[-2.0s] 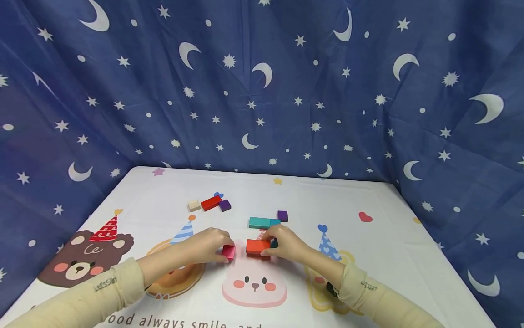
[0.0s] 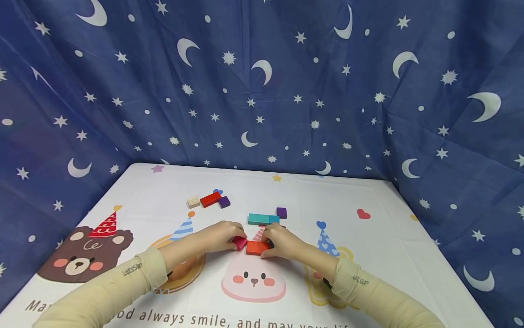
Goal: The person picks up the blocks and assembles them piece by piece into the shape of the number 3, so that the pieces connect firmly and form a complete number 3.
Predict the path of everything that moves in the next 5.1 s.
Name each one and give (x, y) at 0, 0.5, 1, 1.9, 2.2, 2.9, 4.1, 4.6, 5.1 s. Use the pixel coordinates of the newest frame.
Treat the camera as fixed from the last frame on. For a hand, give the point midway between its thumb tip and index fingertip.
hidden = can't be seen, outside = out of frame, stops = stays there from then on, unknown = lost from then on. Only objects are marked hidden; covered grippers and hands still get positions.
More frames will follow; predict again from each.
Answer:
left hand: (242, 244) (242, 245) (242, 245) (242, 246) (243, 246) (245, 245) (240, 235) (237, 233) (236, 231)
right hand: (260, 250) (260, 251) (261, 252) (261, 252) (261, 251) (258, 250) (257, 242) (255, 239) (255, 230)

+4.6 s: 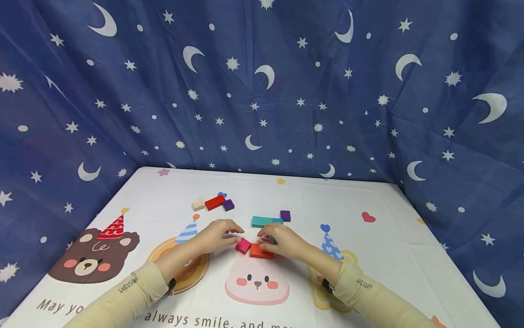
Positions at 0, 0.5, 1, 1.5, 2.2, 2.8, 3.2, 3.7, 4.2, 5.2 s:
purple square block: (228, 205) (228, 205) (228, 205) (228, 205) (228, 205) (228, 205) (227, 205) (232, 204) (241, 204) (262, 200)
left hand: (240, 235) (239, 233) (248, 228) (254, 223) (250, 225) (237, 223) (231, 226) (233, 226) (238, 223) (252, 220)
right hand: (258, 242) (258, 232) (258, 217) (250, 201) (236, 203) (230, 203) (230, 204) (235, 204) (244, 204) (263, 202)

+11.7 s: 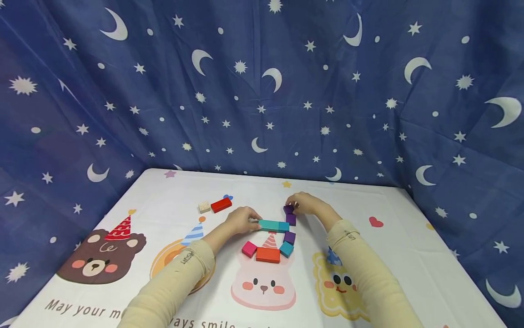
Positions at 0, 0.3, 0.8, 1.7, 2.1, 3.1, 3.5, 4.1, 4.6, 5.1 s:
left hand: (260, 224) (260, 223) (260, 223) (260, 223) (260, 223) (250, 214) (242, 216) (222, 207) (208, 208) (202, 206)
right hand: (289, 210) (289, 210) (288, 210) (287, 208) (288, 208) (285, 205) (282, 203) (260, 203) (248, 205) (233, 204)

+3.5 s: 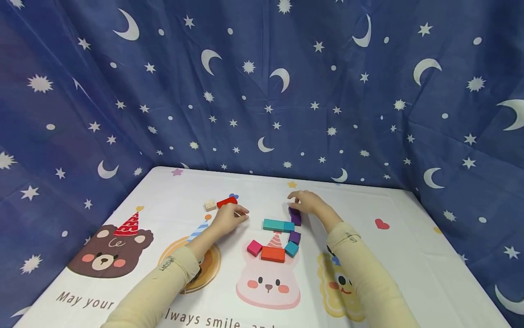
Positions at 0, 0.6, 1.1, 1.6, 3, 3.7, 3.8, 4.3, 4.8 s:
red rectangular block: (227, 202) (227, 202) (227, 202) (227, 202) (229, 205) (234, 203) (234, 201) (241, 200) (251, 199)
cream wooden square block: (210, 205) (210, 205) (210, 205) (210, 205) (212, 208) (213, 207) (214, 207) (220, 207) (223, 207)
left hand: (248, 215) (229, 206) (214, 206) (209, 204) (210, 208) (211, 209) (211, 209) (216, 209) (222, 206)
right hand: (288, 203) (266, 203) (254, 205) (239, 203) (234, 206) (238, 203) (239, 202) (245, 201) (255, 200)

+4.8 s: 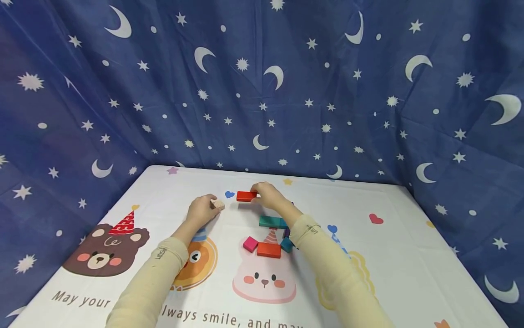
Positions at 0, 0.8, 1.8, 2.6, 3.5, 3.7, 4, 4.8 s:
red rectangular block: (246, 197) (263, 196) (275, 196) stops
cream wooden square block: (219, 205) (220, 209) (232, 209) (238, 210) (245, 207) (248, 205) (250, 203) (259, 198)
left hand: (217, 204) (220, 208) (233, 210) (239, 211) (245, 207) (248, 205) (251, 203) (258, 198)
right hand: (250, 197) (266, 197) (278, 197) stops

